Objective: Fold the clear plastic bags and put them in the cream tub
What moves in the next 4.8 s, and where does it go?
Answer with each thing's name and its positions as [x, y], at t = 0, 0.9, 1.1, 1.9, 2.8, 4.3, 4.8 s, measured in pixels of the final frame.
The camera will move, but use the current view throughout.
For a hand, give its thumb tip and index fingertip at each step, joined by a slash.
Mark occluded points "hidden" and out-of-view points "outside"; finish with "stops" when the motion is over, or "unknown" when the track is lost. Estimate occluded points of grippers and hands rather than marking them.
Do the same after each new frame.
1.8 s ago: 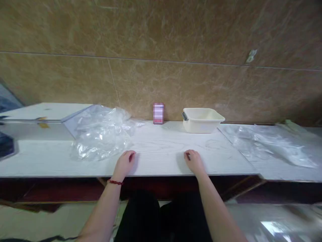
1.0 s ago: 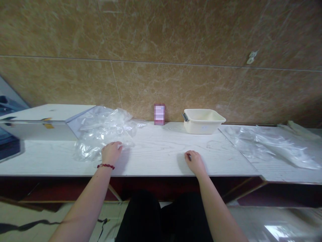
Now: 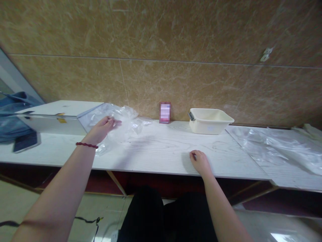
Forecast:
clear plastic bag: [117, 129] [157, 159] [163, 154] [167, 139] [168, 138] [165, 145] [164, 140]
left hand: [115, 120]/[115, 122] [149, 145]/[154, 144] [155, 137]/[160, 133] [165, 123]/[164, 123] [160, 144]/[163, 145] [181, 166]/[174, 153] [181, 166]/[174, 152]
right hand: [192, 155]/[191, 155] [166, 139]/[165, 141] [169, 134]/[167, 135] [174, 120]/[176, 120] [176, 141]/[173, 139] [166, 147]/[160, 143] unknown

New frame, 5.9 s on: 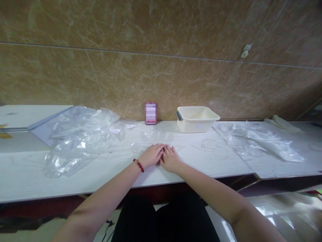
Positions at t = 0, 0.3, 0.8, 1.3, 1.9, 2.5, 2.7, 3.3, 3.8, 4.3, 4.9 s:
left hand: [163, 152]/[166, 146] [160, 150]/[162, 142] [153, 139]/[155, 133] [142, 151]/[143, 140] [132, 142]/[130, 140] [132, 144]/[131, 146] [133, 141]/[133, 143] [140, 141]/[140, 143] [141, 151]/[141, 142] [137, 147]/[139, 144] [141, 154]/[144, 146]

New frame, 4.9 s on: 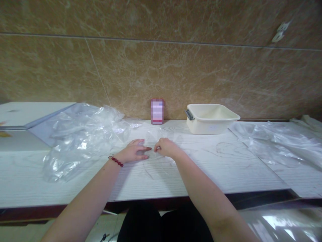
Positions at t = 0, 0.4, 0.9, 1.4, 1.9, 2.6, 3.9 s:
clear plastic bag: [160, 153] [160, 153] [160, 154] [161, 153] [161, 154] [164, 153] [165, 148]
left hand: [147, 158]/[150, 149] [147, 159]/[151, 149] [145, 164]/[148, 148] [144, 171]/[149, 146] [145, 161]/[147, 149] [147, 143]/[149, 139] [178, 157]/[177, 147]
right hand: [157, 150]/[154, 151] [161, 145]/[154, 146] [160, 156]/[156, 149] [162, 156]/[158, 149] [163, 156]/[159, 149] [182, 135]/[183, 132] [180, 135]/[180, 133]

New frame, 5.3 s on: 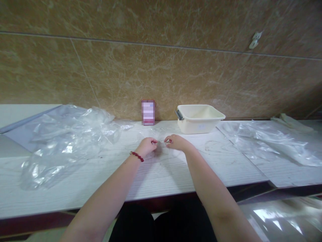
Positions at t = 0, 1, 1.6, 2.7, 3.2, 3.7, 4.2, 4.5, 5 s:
clear plastic bag: [154, 149] [154, 150] [154, 149] [154, 150] [154, 150] [153, 150] [152, 154] [152, 154] [149, 161]
left hand: [156, 146]/[158, 143] [153, 143]/[155, 142] [163, 154]/[162, 150] [161, 153]/[157, 144] [159, 150]/[154, 143] [143, 142]/[144, 135] [132, 183]/[139, 175] [136, 176]/[139, 177] [129, 189]/[136, 184]
right hand: [168, 146]/[165, 142] [167, 149]/[163, 143] [168, 150]/[163, 143] [168, 150]/[163, 142] [168, 150]/[163, 142] [169, 144]/[166, 139] [169, 141]/[167, 141] [176, 172]/[172, 166] [164, 180]/[154, 168]

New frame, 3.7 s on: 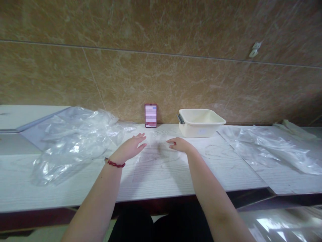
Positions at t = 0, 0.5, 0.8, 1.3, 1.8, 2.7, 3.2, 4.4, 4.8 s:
clear plastic bag: [154, 153] [154, 156] [154, 156] [151, 163] [148, 179] [150, 162] [151, 159] [154, 161] [154, 161]
left hand: [146, 145]/[147, 138] [134, 184]/[140, 176] [138, 178]/[140, 178] [132, 189]/[138, 185] [131, 201]/[142, 190] [136, 158]/[138, 159] [139, 151]/[138, 151] [158, 168]/[154, 155] [159, 169]/[155, 156]
right hand: [170, 147]/[167, 142] [170, 144]/[168, 144] [176, 175]/[172, 169] [164, 182]/[155, 171] [165, 192]/[152, 191] [161, 158]/[161, 158] [160, 152]/[163, 151] [164, 158]/[166, 157] [163, 167]/[165, 160]

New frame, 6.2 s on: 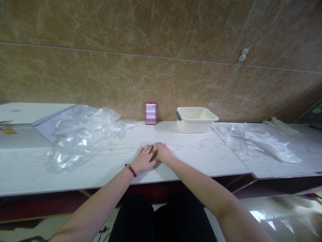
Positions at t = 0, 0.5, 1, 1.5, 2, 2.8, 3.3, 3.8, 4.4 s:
clear plastic bag: [153, 153] [150, 153] [150, 153] [153, 152] [153, 153] [153, 154] [155, 154] [159, 145] [155, 140]
left hand: [159, 161]/[158, 150] [134, 145]/[132, 141] [143, 141]/[143, 136] [155, 154]/[152, 145] [147, 166]/[148, 145] [160, 167]/[158, 153] [153, 158]/[158, 150] [155, 139]/[160, 140] [148, 134]/[153, 134]
right hand: [156, 154]/[154, 145] [154, 149]/[154, 143] [152, 153]/[153, 145] [153, 154]/[153, 145] [161, 158]/[162, 144] [168, 163]/[169, 163] [166, 152]/[163, 151] [175, 128]/[164, 130] [161, 135]/[157, 134]

